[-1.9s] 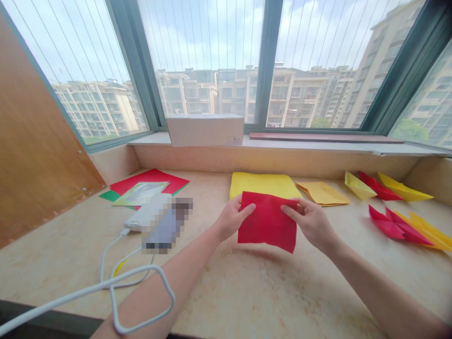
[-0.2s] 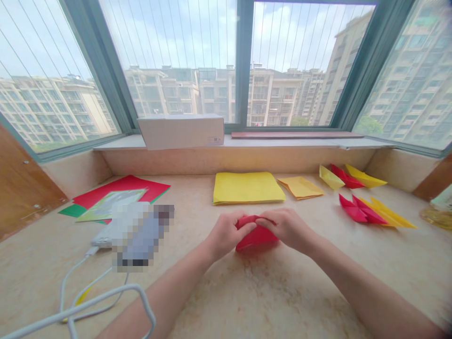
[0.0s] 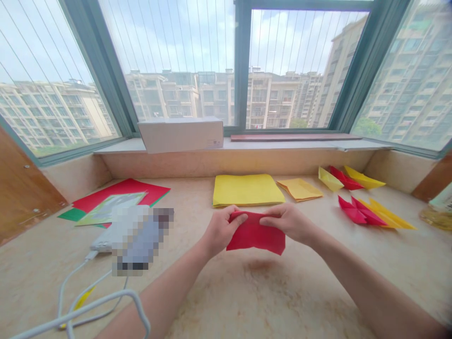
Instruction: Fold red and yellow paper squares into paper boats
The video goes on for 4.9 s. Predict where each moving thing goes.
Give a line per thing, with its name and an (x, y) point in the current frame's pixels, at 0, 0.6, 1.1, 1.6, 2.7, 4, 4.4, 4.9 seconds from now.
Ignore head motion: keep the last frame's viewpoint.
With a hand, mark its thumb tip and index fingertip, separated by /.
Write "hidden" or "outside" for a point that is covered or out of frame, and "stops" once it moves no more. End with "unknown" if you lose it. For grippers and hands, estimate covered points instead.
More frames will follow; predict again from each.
red paper square: (256, 234) (256, 256) (257, 234) (249, 221) (246, 217) (253, 209) (256, 210) (254, 214)
left hand: (248, 216)/(245, 223) (262, 238)/(266, 248) (258, 221)/(258, 216) (253, 218)/(254, 222) (240, 207)/(226, 192) (240, 204)/(239, 206) (241, 204)/(240, 205) (239, 208)/(237, 206)
right hand: (258, 221)/(258, 226) (257, 222)/(255, 223) (257, 214)/(257, 197) (257, 220)/(248, 201) (258, 224)/(245, 219) (265, 203)/(261, 203) (273, 206)/(262, 202) (273, 213)/(263, 212)

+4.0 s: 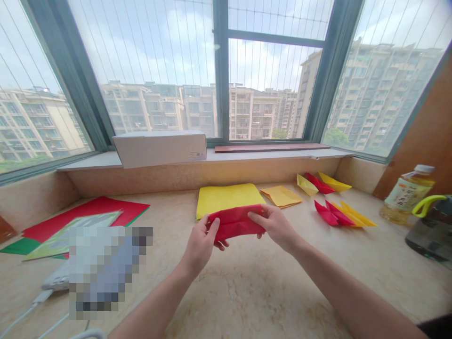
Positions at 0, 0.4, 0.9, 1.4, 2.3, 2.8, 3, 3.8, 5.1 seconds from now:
red paper square: (237, 222) (240, 223) (238, 227) (234, 220) (244, 228) (247, 233) (246, 235) (243, 230) (243, 238)
left hand: (223, 218)/(223, 221) (224, 218)/(224, 219) (222, 223)/(221, 220) (222, 230)/(226, 222) (243, 239)/(236, 225) (248, 246)/(247, 255) (247, 245)/(249, 254) (246, 244)/(247, 261) (233, 230)/(234, 238)
right hand: (248, 215)/(244, 215) (255, 218)/(246, 214) (256, 225)/(247, 225) (259, 209)/(251, 204) (247, 218)/(243, 219) (249, 218)/(243, 223) (253, 213)/(247, 217) (249, 216)/(249, 231) (239, 234)/(239, 243)

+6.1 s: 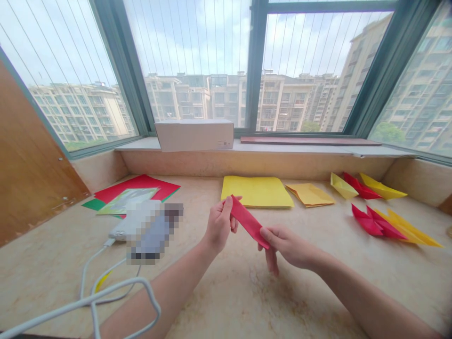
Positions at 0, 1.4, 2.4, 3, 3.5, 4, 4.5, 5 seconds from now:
red paper square: (249, 222) (251, 209) (257, 217) (256, 215) (262, 236) (259, 242) stops
left hand: (231, 195)/(244, 200) (251, 209)/(253, 206) (239, 198)/(245, 202) (244, 209)/(240, 201) (255, 225)/(254, 223) (260, 231)/(259, 234) (258, 231)/(261, 234) (257, 229)/(260, 231)
right hand: (260, 230)/(260, 253) (260, 226)/(252, 214) (270, 214)/(269, 214) (273, 216)/(266, 205) (272, 217)/(266, 213) (276, 227)/(266, 216) (268, 230)/(266, 226) (274, 232)/(260, 233)

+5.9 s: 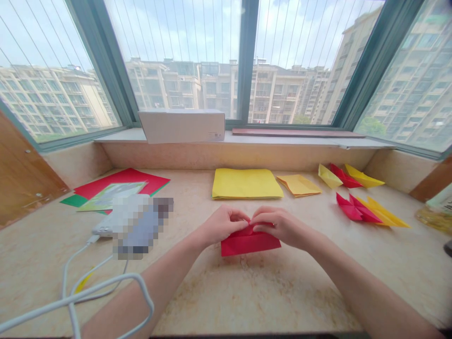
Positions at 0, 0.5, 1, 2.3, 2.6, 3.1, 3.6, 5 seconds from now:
red paper square: (250, 240) (252, 240) (248, 220) (252, 233) (252, 233) (255, 232) (253, 235) (243, 215)
left hand: (250, 227)/(253, 226) (253, 231)/(257, 224) (245, 214)/(245, 209) (253, 217)/(255, 221) (254, 214)/(257, 215) (257, 227)/(257, 214) (256, 224)/(258, 220) (235, 197)/(255, 212)
right hand: (256, 228)/(251, 231) (256, 222)/(253, 221) (261, 209)/(259, 192) (258, 214)/(245, 208) (257, 214)/(246, 206) (264, 208)/(259, 198) (260, 213)/(254, 214) (248, 226)/(237, 208)

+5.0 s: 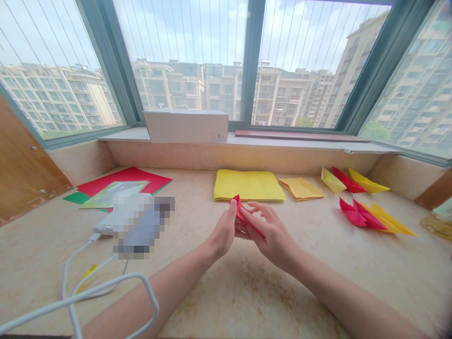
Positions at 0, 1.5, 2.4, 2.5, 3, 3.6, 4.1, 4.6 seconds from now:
red paper square: (245, 217) (253, 214) (251, 226) (252, 225) (252, 223) (254, 216) (256, 218) (246, 222)
left hand: (238, 199)/(257, 214) (262, 226)/(262, 209) (258, 218)/(262, 211) (256, 217)/(259, 210) (249, 213)/(246, 204) (242, 203)/(245, 202) (244, 199)/(250, 199) (254, 213)/(243, 199)
right hand: (250, 228)/(239, 210) (261, 209)/(258, 196) (256, 213)/(255, 198) (260, 212)/(254, 199) (262, 210)/(254, 201) (267, 201)/(263, 195) (265, 203)/(260, 198) (264, 203)/(254, 194)

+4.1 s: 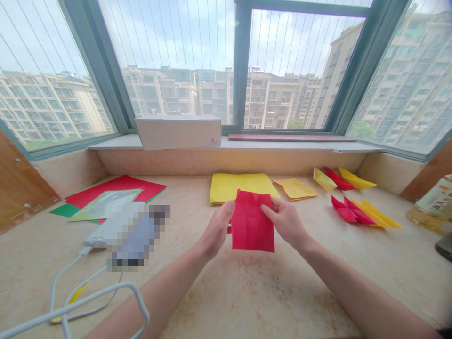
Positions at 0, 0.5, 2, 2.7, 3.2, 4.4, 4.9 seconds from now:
red paper square: (252, 221) (243, 226) (239, 212) (245, 215) (246, 218) (242, 231) (250, 240)
left hand: (239, 203)/(246, 203) (249, 216)/(239, 202) (247, 211)/(252, 216) (238, 210)/(228, 187) (254, 225)/(250, 215) (237, 218)/(241, 201) (241, 233)/(245, 227)
right hand: (260, 205)/(255, 201) (259, 206)/(250, 197) (247, 227)/(237, 208) (251, 218)/(244, 216) (256, 209)/(250, 203) (256, 213)/(261, 219) (262, 223)/(253, 208)

